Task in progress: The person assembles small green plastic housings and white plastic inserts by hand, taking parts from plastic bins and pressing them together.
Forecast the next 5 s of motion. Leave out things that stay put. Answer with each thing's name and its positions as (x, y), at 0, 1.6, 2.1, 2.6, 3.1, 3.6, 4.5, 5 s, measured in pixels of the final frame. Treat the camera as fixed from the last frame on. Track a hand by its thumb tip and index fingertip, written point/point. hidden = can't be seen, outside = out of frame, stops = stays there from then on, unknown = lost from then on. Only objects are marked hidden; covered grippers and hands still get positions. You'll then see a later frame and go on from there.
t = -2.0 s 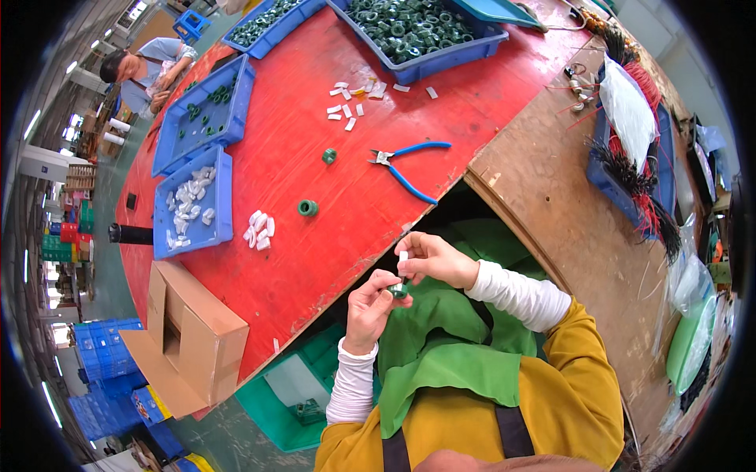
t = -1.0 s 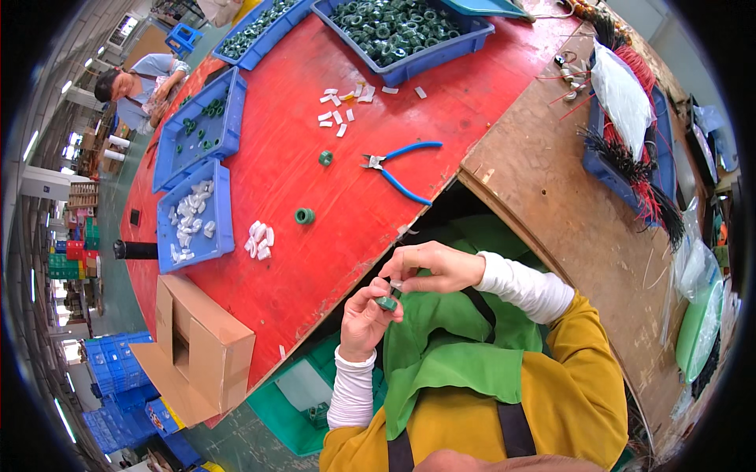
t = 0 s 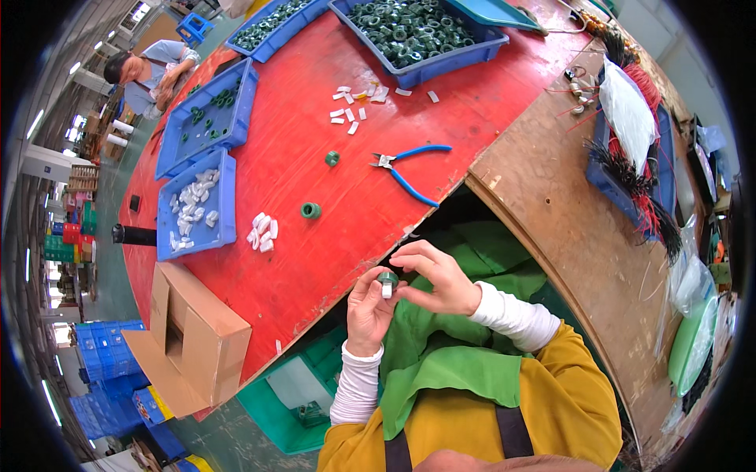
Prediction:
green ring-shaped housing: (387, 280) (404, 280) (409, 285) (403, 277) (401, 273) (402, 263) (412, 284) (409, 283)
small white plastic strip: (386, 290) (404, 258) (405, 272) (406, 290) (405, 289) (414, 287) (415, 259) (410, 275)
left hand: (375, 284)/(381, 269) (399, 282)/(400, 275) (404, 289)/(404, 282) (394, 281)/(398, 271) (392, 276)/(398, 264) (389, 270)/(393, 261) (406, 287)/(409, 278) (400, 283)/(405, 275)
right hand: (405, 293)/(397, 269) (412, 265)/(411, 253) (410, 271)/(405, 266) (414, 277)/(408, 268) (414, 287)/(410, 276) (415, 287)/(416, 278) (415, 270)/(418, 263) (420, 280)/(410, 261)

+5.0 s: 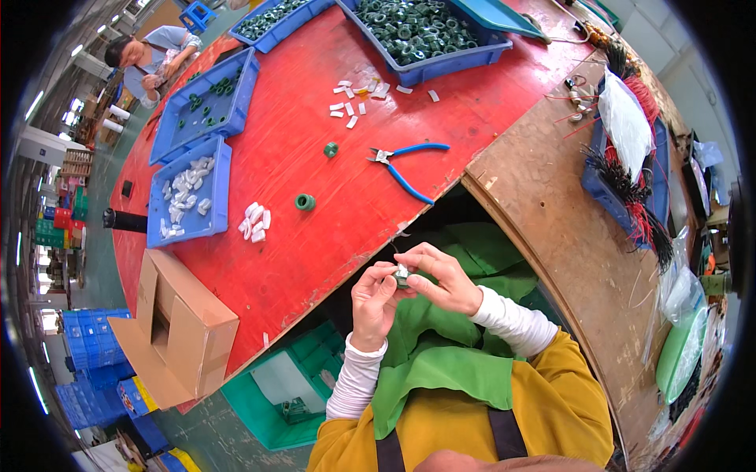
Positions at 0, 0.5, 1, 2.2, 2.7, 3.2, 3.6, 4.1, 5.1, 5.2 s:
green ring-shaped housing: (400, 280) (400, 274) (396, 261) (411, 278) (427, 289) (420, 276) (401, 256) (402, 258) (412, 280) (408, 277)
small white plastic strip: (402, 271) (401, 285) (410, 282) (410, 264) (427, 303) (422, 293) (420, 274) (424, 239) (408, 256) (408, 257)
left hand: (392, 279)/(396, 271) (390, 275)/(396, 265) (385, 266)/(389, 257) (405, 282)/(406, 275) (416, 287)/(423, 277) (412, 277)/(417, 265) (391, 258)/(393, 251) (395, 261)/(396, 252) (406, 280)/(413, 270) (404, 278)/(411, 268)
right hand: (412, 277)/(402, 257) (417, 278)/(410, 257) (412, 282)/(417, 277) (416, 267)/(403, 257) (435, 286)/(424, 270) (433, 293)/(435, 283) (419, 279)/(423, 273) (422, 247)/(429, 237) (411, 265)/(412, 250) (412, 263)/(411, 251)

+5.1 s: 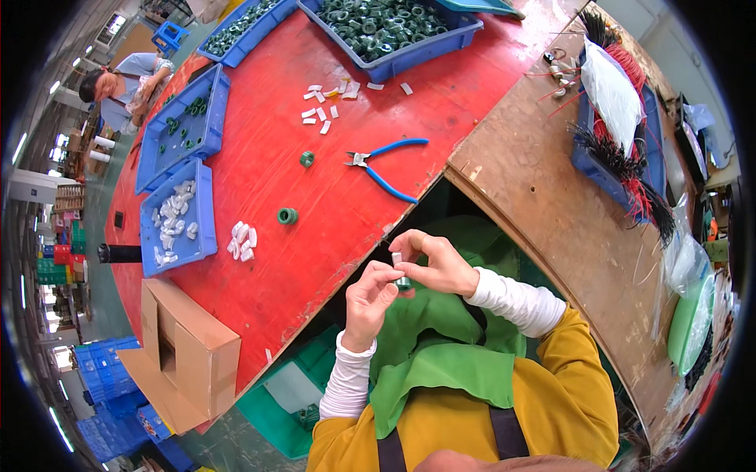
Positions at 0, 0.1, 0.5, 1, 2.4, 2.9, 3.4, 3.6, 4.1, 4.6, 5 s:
green ring-shaped housing: (403, 283) (399, 280) (393, 273) (392, 268) (404, 277) (407, 281) (400, 278) (401, 277) (394, 269) stops
small white plastic strip: (397, 258) (398, 259) (394, 264) (393, 277) (412, 249) (410, 254) (401, 270) (402, 284) (398, 281) (410, 278) (425, 269)
left hand: (397, 285)/(403, 273) (394, 283)/(401, 271) (384, 275)/(391, 262) (383, 271)/(388, 260) (401, 277)/(403, 270) (402, 282)/(409, 269) (390, 277)/(399, 264) (388, 276)/(399, 262) (386, 271)/(393, 259) stops
right hand: (402, 268)/(401, 252) (402, 266)/(400, 253) (407, 275)/(398, 262) (410, 278)/(408, 258) (408, 254)/(418, 244) (408, 262)/(410, 249) (412, 269)/(397, 253) (412, 275)/(397, 254) (410, 281)/(406, 265) (411, 283)/(416, 274) (420, 276)/(429, 264)

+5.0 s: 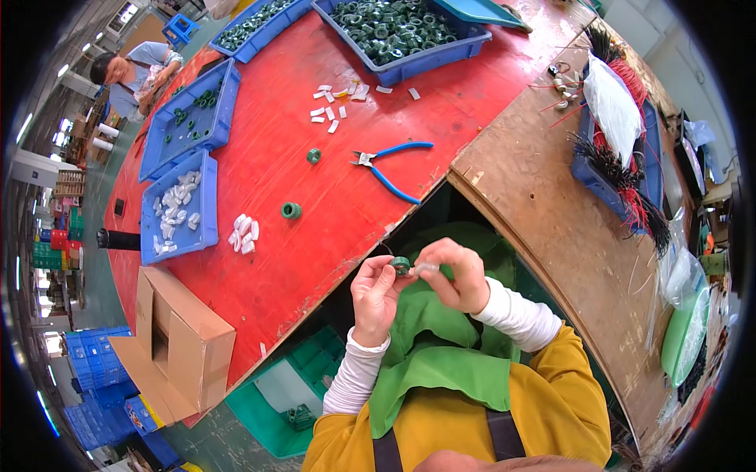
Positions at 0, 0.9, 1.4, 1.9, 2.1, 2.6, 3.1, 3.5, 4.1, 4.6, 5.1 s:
green ring-shaped housing: (399, 265) (409, 286) (400, 290) (393, 294) (390, 296) (394, 293) (393, 283) (396, 286) (400, 280) (405, 273) (405, 273)
small white plastic strip: (426, 268) (405, 264) (402, 275) (397, 284) (400, 279) (398, 276) (400, 266) (404, 273) (415, 274) (400, 280) (401, 289)
left hand: (389, 266)/(392, 258) (402, 289)/(406, 274) (393, 293)/(403, 282) (381, 295)/(394, 286) (378, 297)/(391, 288) (378, 290)/(390, 282) (375, 277)/(388, 266) (380, 279)/(392, 265) (384, 281)/(398, 261) (392, 278)/(397, 262) (396, 277)/(403, 259)
right hand: (421, 275)/(431, 263) (404, 249)/(407, 258) (407, 261)/(407, 262) (411, 291)/(396, 272) (413, 288)/(399, 272) (406, 282)/(397, 270) (406, 270)/(402, 253) (412, 280)/(406, 260) (413, 281)/(419, 269) (414, 281)/(412, 262) (416, 283)/(415, 256)

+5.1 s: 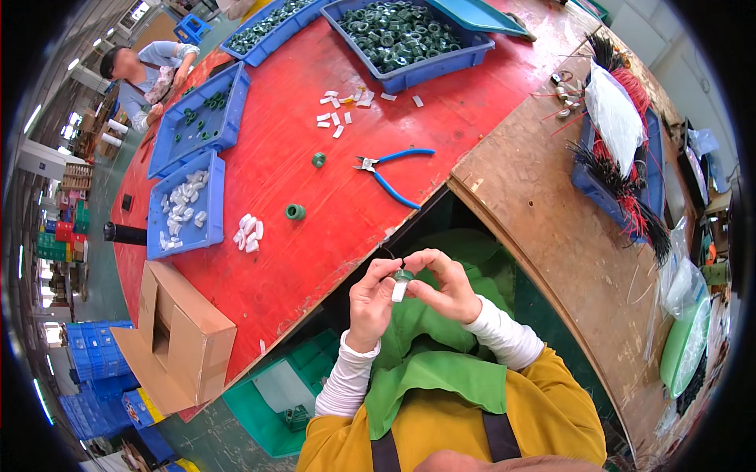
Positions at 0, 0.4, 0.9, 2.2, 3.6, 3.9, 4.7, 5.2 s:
green ring-shaped housing: (403, 276) (397, 266) (392, 259) (401, 269) (408, 291) (403, 296) (390, 295) (397, 292)
small white plastic strip: (398, 291) (398, 284) (398, 269) (419, 299) (405, 247) (405, 266) (399, 278) (400, 279)
left hand: (394, 280)/(401, 262) (389, 271)/(396, 255) (392, 269)/(387, 251) (392, 270)/(395, 262) (406, 296)/(413, 284) (399, 297)/(407, 288) (379, 295)/(392, 287) (388, 294)/(400, 283)
right hand: (412, 286)/(413, 260) (412, 283)/(410, 269) (406, 271)/(410, 262) (410, 305)/(422, 288) (402, 255)/(408, 259) (407, 256)/(401, 256) (410, 284)/(395, 263) (408, 282)/(400, 273)

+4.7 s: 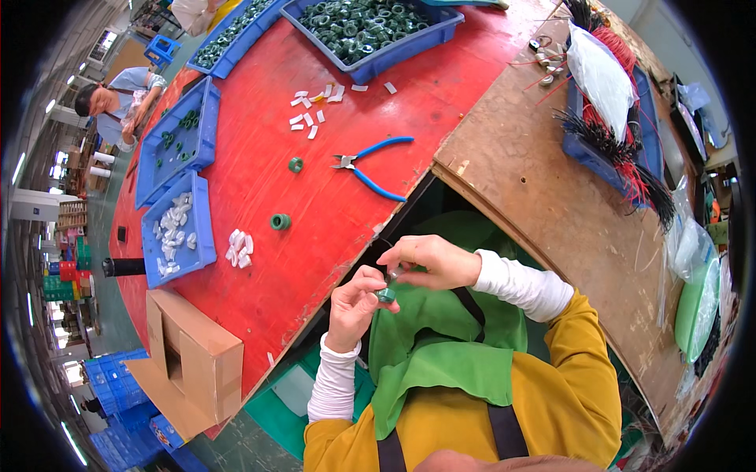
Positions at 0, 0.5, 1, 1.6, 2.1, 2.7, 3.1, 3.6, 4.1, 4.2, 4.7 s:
green ring-shaped housing: (385, 295) (391, 292) (390, 274) (397, 265) (393, 250) (402, 254) (398, 255) (401, 262) (404, 273) stops
small white plastic strip: (393, 275) (394, 277) (391, 282) (399, 272) (411, 264) (415, 244) (412, 281) (417, 261) (408, 245) (406, 249) (404, 258)
left hand: (374, 296)/(387, 286) (382, 294)/(394, 282) (380, 277)/(389, 263) (387, 267)/(395, 253) (383, 251)/(386, 246) (394, 259)/(395, 252) (389, 258)/(391, 251) (393, 264)/(394, 257) (400, 274)/(402, 267) stops
right hand: (406, 280)/(387, 261) (403, 279)/(393, 271) (402, 280)/(392, 257) (406, 277)/(403, 258) (408, 265)/(411, 257) (413, 250)/(420, 239) (411, 280)/(413, 271) (414, 269)/(421, 256) (410, 255)/(410, 239) (408, 258)/(408, 243) (405, 260)/(404, 254)

